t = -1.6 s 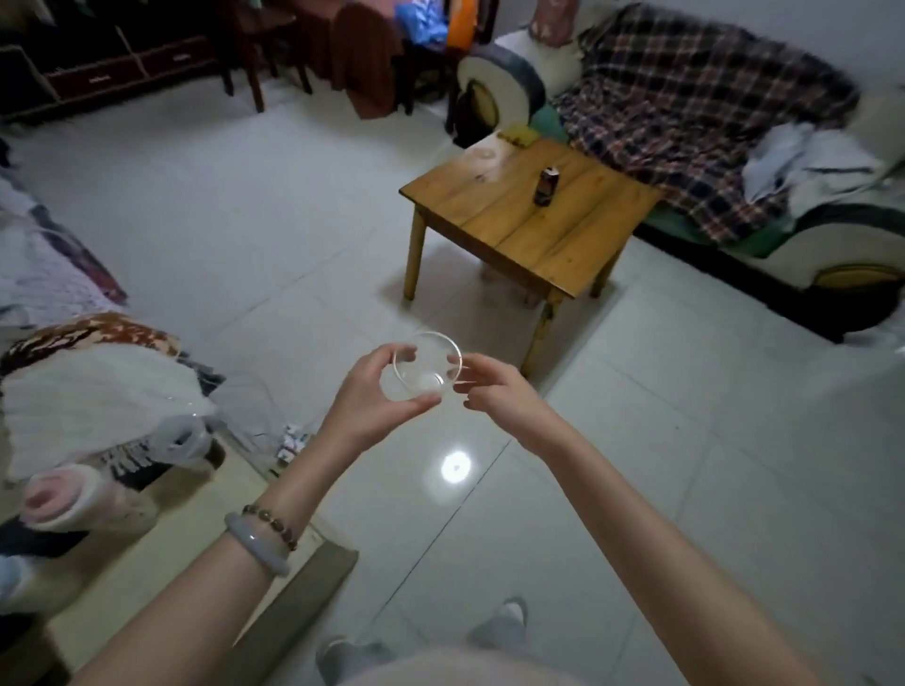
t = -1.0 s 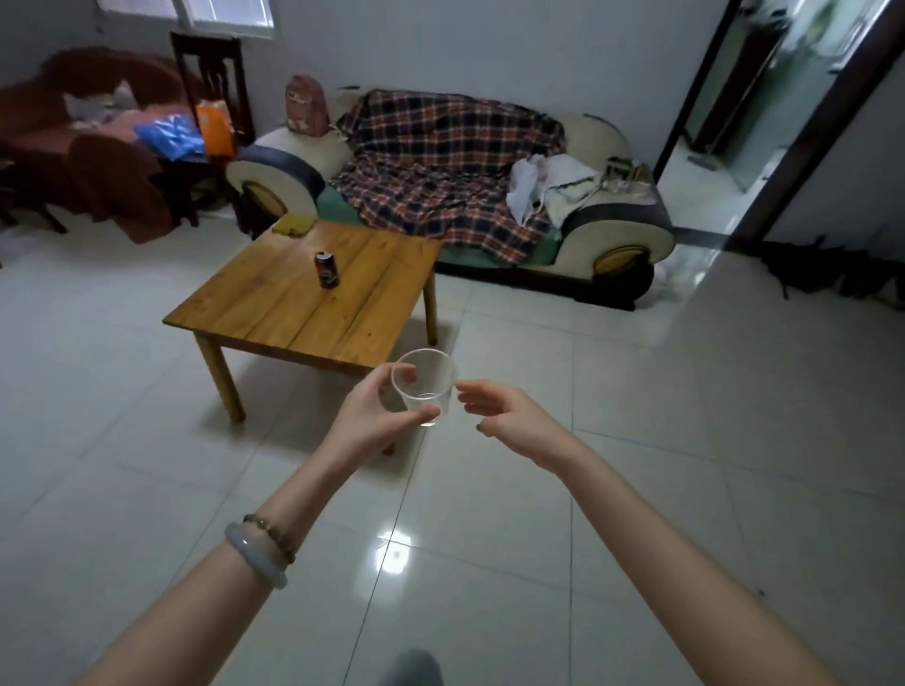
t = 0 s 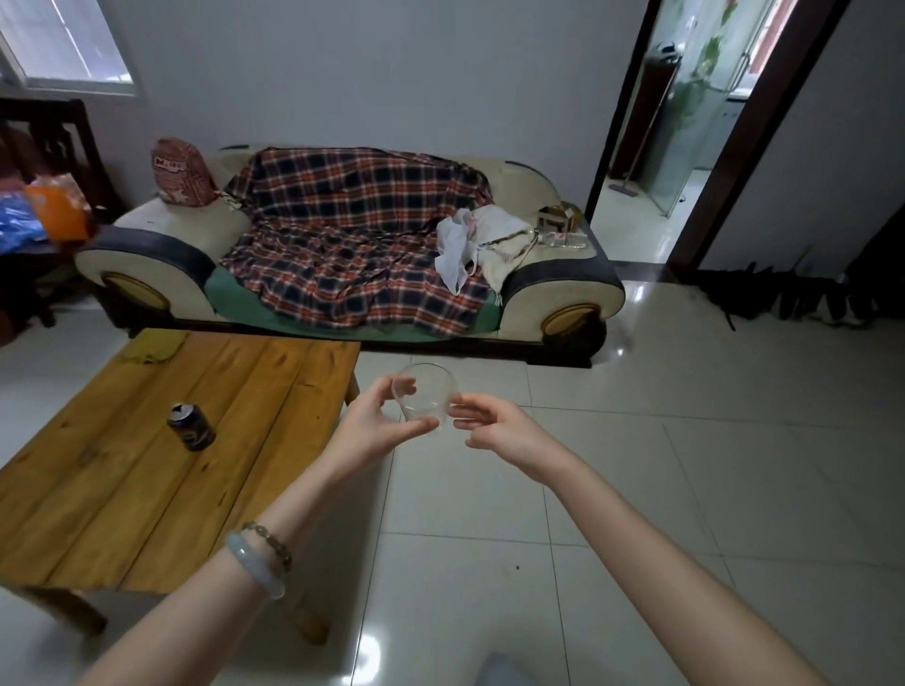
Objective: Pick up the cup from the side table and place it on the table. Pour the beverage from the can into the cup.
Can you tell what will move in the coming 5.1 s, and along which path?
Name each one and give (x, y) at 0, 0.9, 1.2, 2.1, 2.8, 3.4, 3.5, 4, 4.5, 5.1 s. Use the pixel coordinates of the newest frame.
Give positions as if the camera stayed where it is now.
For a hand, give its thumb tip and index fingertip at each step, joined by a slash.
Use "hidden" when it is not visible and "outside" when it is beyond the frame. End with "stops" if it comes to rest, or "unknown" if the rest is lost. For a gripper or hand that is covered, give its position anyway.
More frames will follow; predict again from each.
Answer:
clear plastic cup: (426, 393) (352, 249) (283, 250) (210, 317) (227, 368) stops
left hand: (437, 417)/(418, 380) (366, 258)/(341, 248) (302, 260)/(273, 253) (232, 319)/(199, 327) (243, 367)/(220, 374) (243, 370)/(219, 377) (241, 370)/(217, 375) (247, 376)/(211, 383) (219, 388)/(182, 394) (178, 403)/(170, 428)
right hand: (475, 440)/(450, 398) (388, 265)/(364, 260) (319, 261)/(296, 259) (234, 311)/(217, 319) (259, 364)/(230, 367) (257, 366)/(234, 371) (256, 366)/(232, 371) (255, 363)/(233, 370) (214, 366)/(188, 365) (219, 408)/(192, 419)

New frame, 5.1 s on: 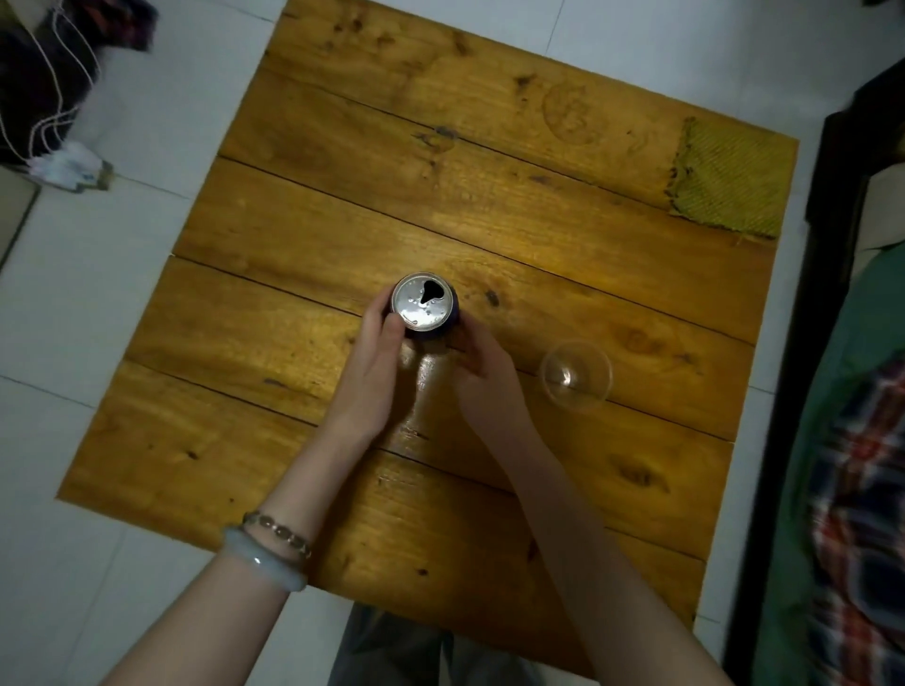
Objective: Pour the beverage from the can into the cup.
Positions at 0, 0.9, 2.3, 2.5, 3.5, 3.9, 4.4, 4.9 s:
blue Pepsi can: (426, 308) (426, 310) (672, 418) (652, 419) (645, 417) (644, 414) stops
left hand: (397, 309)/(399, 282) (393, 359)/(388, 317) (651, 469)/(657, 413) (633, 464)/(646, 418) (557, 423)/(619, 428) (553, 422)/(618, 428) (553, 422)/(618, 426) (550, 417)/(613, 422)
right hand: (451, 372)/(449, 312) (391, 345)/(428, 282) (626, 456)/(678, 378) (612, 456)/(654, 384) (614, 461)/(642, 394) (613, 458)/(643, 392) (614, 457)/(644, 388) (620, 454)/(643, 390)

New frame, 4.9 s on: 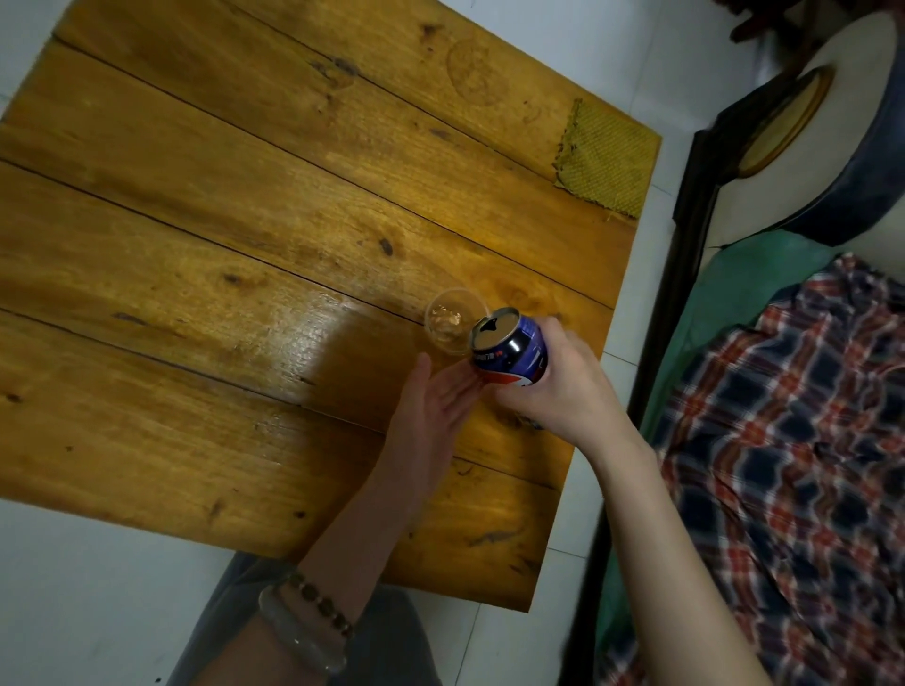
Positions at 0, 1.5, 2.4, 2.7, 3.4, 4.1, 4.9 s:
left hand: (428, 355)/(484, 361) (437, 361)/(492, 369) (437, 361)/(493, 369) (438, 360)/(494, 370) (436, 362)/(496, 369) (440, 363)/(498, 370) (437, 373)/(492, 373)

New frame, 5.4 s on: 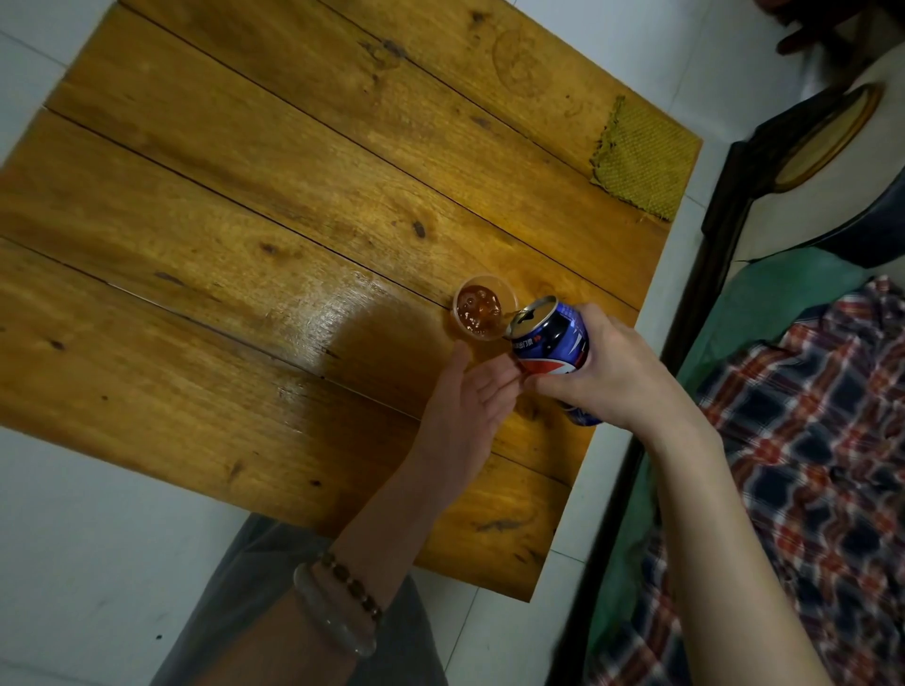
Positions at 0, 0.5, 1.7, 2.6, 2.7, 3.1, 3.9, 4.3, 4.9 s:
left hand: (462, 358)/(515, 358) (465, 353)/(519, 365) (477, 355)/(529, 358) (519, 379)/(503, 336) (509, 367)/(510, 344) (494, 355)/(515, 349) (471, 344)/(537, 353) (471, 340)/(536, 350) (468, 337)/(532, 347)

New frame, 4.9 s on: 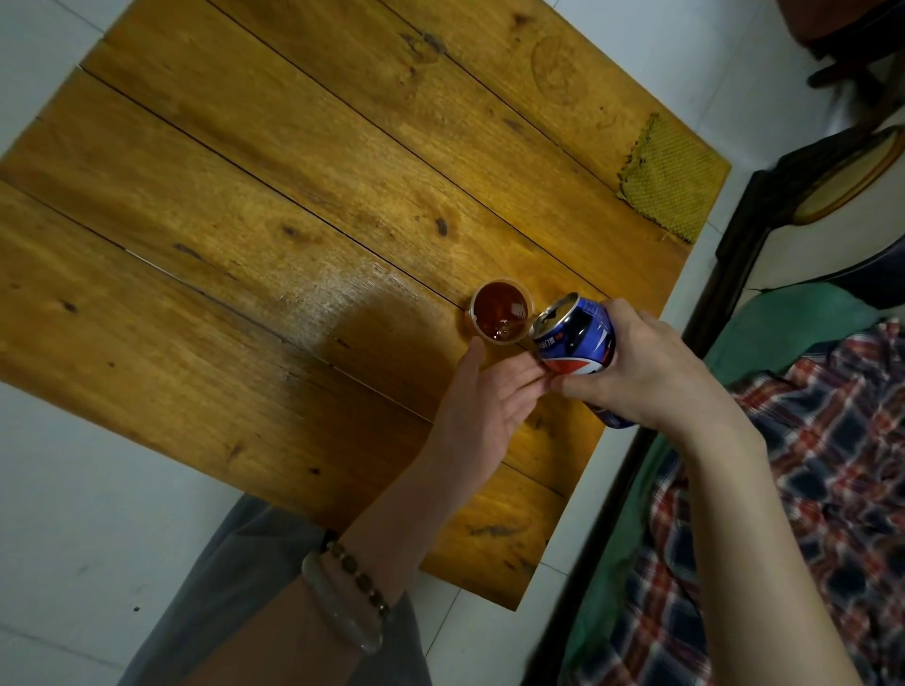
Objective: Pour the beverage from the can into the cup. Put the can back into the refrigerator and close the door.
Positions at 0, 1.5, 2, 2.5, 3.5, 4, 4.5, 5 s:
blue Pepsi can: (577, 347) (369, 237) (360, 234) (362, 230) (218, 260) hidden hidden hidden
right hand: (548, 385)/(580, 330) (325, 256)/(391, 214) (324, 261)/(389, 219) (367, 298)/(398, 234) (339, 426)/(336, 317) unknown

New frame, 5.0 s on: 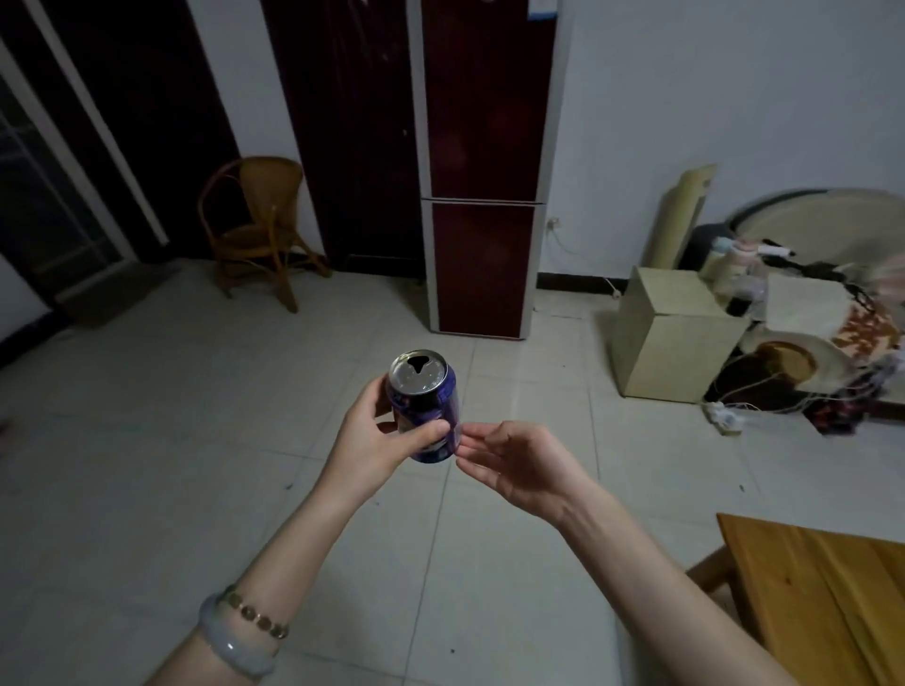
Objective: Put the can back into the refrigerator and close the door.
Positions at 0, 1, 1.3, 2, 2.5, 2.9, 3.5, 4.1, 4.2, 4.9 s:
blue Pepsi can: (423, 405) (306, 224) (312, 188) (320, 126) (355, 112) (377, 95) (381, 100) (376, 103) (374, 102) (408, 111)
dark red upper refrigerator door: (485, 92) (485, 92) (485, 92) (485, 92) (485, 92) (485, 92) (486, 74) (484, 72) (485, 73) (483, 99)
left hand: (448, 433)/(418, 380) (316, 232)/(303, 209) (320, 194)/(310, 178) (327, 131)/(323, 120) (360, 118)/(356, 107) (380, 100)/(377, 90) (382, 104)/(380, 95) (379, 106)/(376, 98) (374, 102)/(376, 99) (408, 116)/(412, 107)
right hand: (485, 451)/(455, 437) (339, 247)/(330, 246) (342, 208)/(332, 205) (342, 147)/(337, 147) (375, 132)/(370, 132) (396, 112)/(390, 113) (416, 115)/(415, 111) (409, 111)/(411, 113) (412, 116)/(413, 119) (425, 126)/(429, 133)

